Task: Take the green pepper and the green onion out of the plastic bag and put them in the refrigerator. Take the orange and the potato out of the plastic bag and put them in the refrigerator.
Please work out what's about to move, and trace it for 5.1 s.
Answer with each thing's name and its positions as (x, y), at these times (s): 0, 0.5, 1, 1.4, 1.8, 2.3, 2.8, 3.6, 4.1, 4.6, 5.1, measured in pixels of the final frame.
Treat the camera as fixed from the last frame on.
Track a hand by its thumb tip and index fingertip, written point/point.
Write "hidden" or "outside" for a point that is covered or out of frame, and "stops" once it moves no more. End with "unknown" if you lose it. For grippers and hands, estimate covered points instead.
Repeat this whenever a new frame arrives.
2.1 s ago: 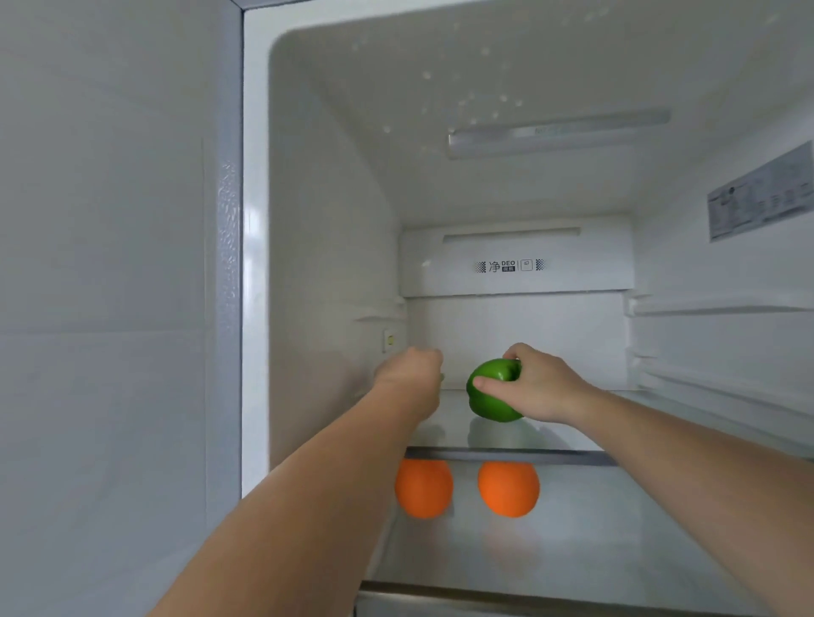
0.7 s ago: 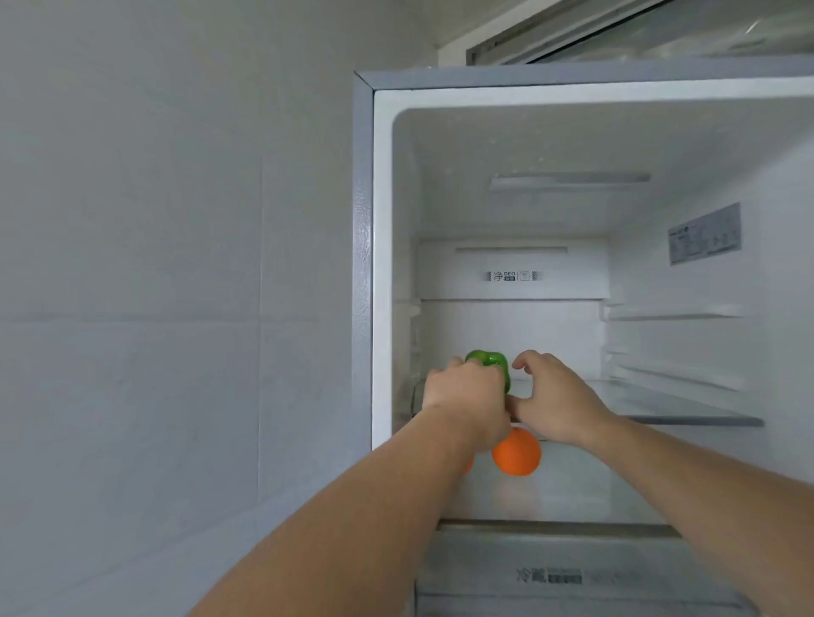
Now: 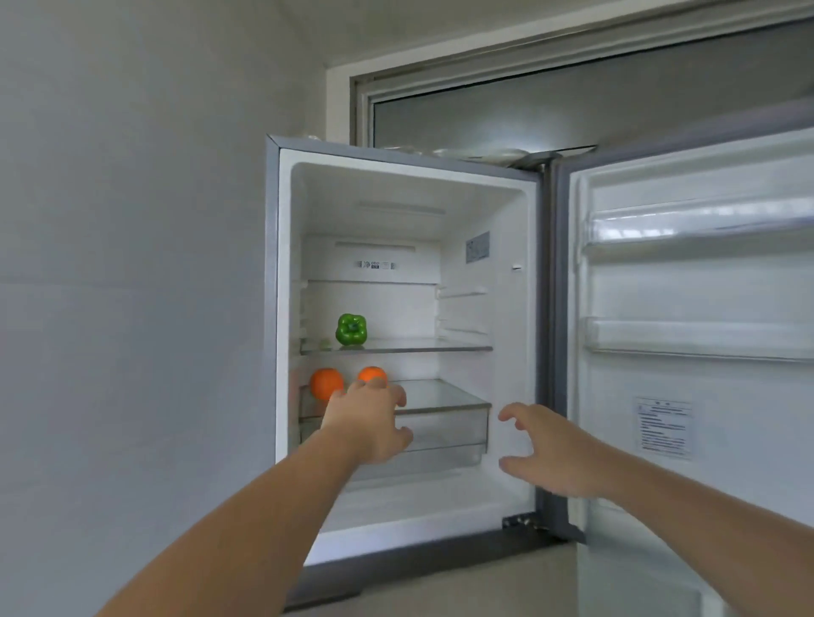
left hand: (412, 427)/(406, 397) (715, 575)/(711, 508) unknown
right hand: (497, 456)/(492, 408) outside unknown

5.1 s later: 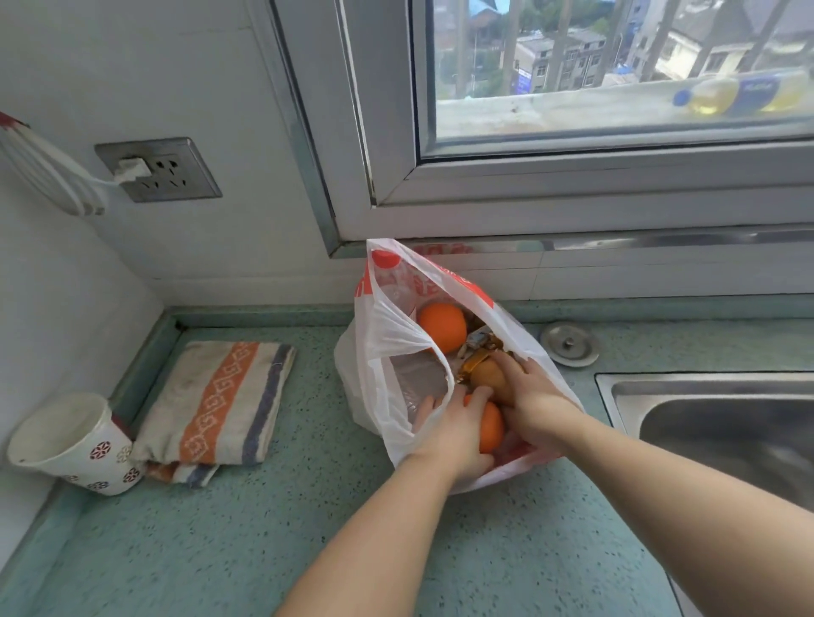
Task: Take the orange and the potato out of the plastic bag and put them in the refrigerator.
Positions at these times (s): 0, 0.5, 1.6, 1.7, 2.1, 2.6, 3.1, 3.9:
orange: (483, 426) (430, 429) hidden hidden hidden hidden hidden hidden
potato: (493, 379) (556, 402) hidden hidden hidden hidden hidden hidden
left hand: (500, 449)/(490, 398) (457, 454)/(433, 383) unknown
right hand: (495, 402)/(493, 352) (514, 383)/(522, 366) unknown

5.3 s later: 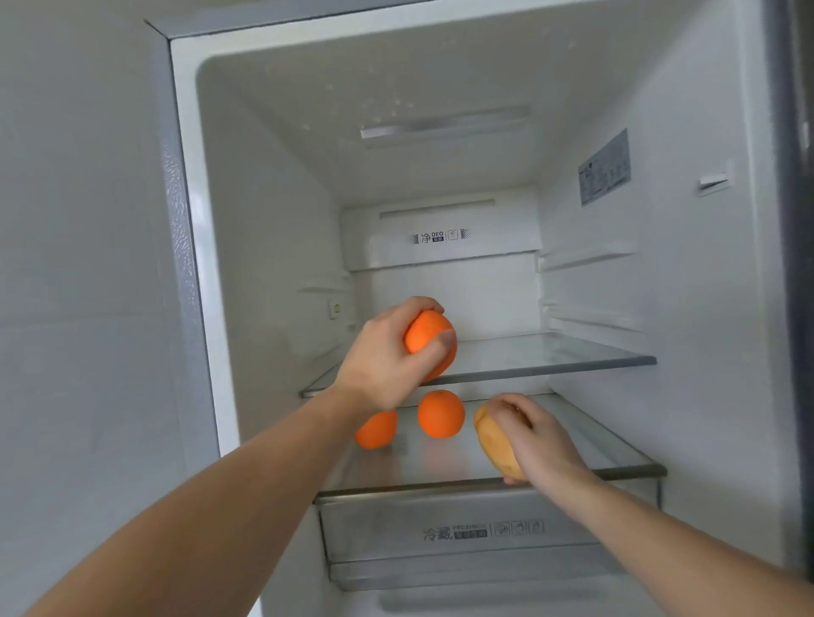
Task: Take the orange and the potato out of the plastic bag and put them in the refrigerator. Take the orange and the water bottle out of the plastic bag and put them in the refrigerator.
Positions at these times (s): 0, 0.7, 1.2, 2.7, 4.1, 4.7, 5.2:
orange: (427, 342) (427, 426) (432, 427) (317, 468) hidden hidden hidden
potato: (501, 440) (448, 331) (445, 338) (349, 359) hidden hidden hidden
left hand: (448, 333)/(447, 315) (458, 434)/(441, 403) (458, 434)/(436, 402) outside unknown
right hand: (494, 405)/(483, 401) (432, 330)/(446, 308) (426, 331)/(451, 310) unknown

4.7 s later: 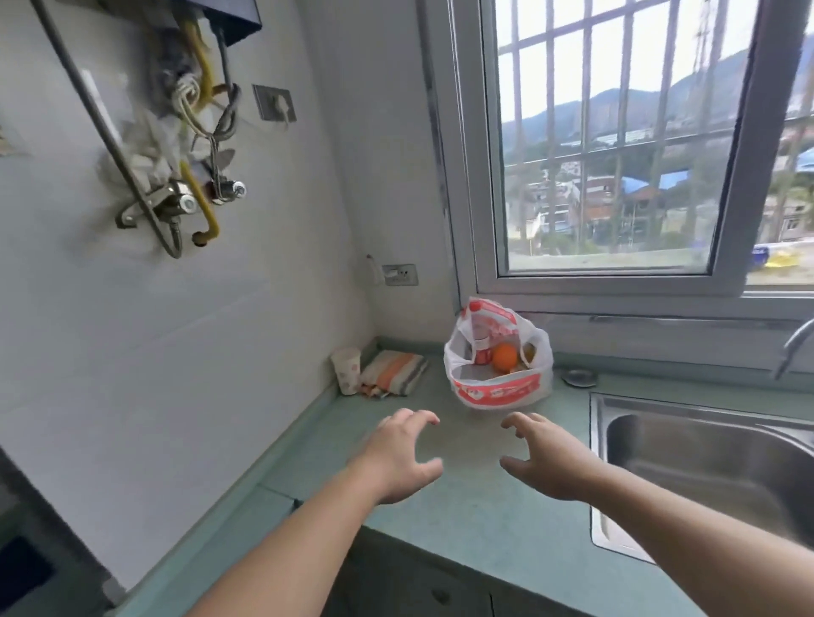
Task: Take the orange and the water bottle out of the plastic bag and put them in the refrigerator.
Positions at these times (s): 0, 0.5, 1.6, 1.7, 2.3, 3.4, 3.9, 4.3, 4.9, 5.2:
orange: (505, 357) (505, 357) (505, 357) (505, 357) (501, 370) (530, 353) (546, 344) (564, 327) outside hidden
clear water bottle with red cap: hidden (481, 390) (481, 390) (481, 390) (472, 389) (474, 361) (476, 348) (486, 327) outside hidden
left hand: (442, 459)/(439, 419) (495, 405)/(495, 391) (460, 380)/(467, 362) (467, 377)/(479, 365) (457, 382)/(476, 363) (486, 354)/(477, 340) (488, 338)/(479, 326) (492, 297)/(488, 296) outside unknown
right hand: (495, 459)/(498, 422) (548, 410)/(553, 398) (491, 377)/(498, 365) (499, 370)/(500, 363) (490, 374)/(495, 357) (511, 346)/(527, 338) (537, 318)/(540, 336) (552, 300)/(556, 314) outside unknown

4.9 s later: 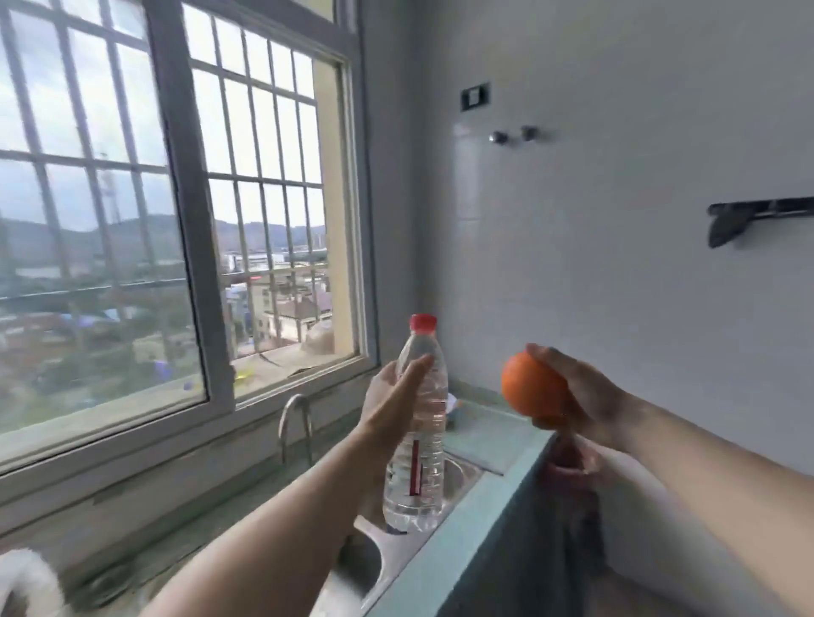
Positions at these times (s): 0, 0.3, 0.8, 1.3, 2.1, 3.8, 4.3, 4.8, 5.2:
orange: (534, 385) outside hidden hidden hidden hidden hidden hidden hidden
clear water bottle with red cap: (417, 430) (695, 415) outside hidden hidden hidden hidden hidden hidden
left hand: (434, 357)/(433, 372) (749, 346)/(735, 368) outside unknown
right hand: (526, 347)/(518, 361) outside unknown

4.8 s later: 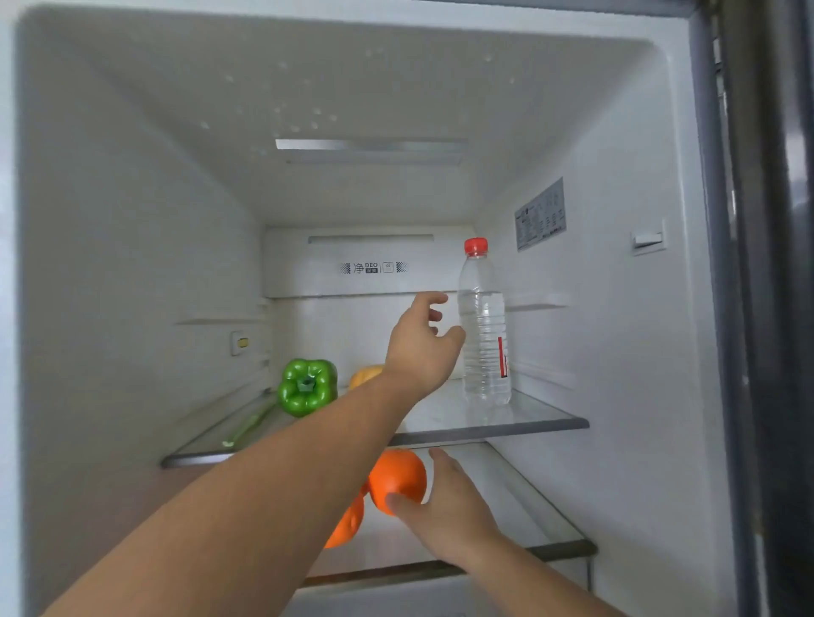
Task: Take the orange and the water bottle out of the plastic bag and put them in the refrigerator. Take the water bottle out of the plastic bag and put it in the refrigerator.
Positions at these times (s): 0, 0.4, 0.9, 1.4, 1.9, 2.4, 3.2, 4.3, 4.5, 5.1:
left hand: (457, 322)/(447, 295) (432, 413)/(441, 383) outside/(499, 599) unknown
right hand: (385, 488)/(425, 438) (410, 519)/(435, 469) outside unknown

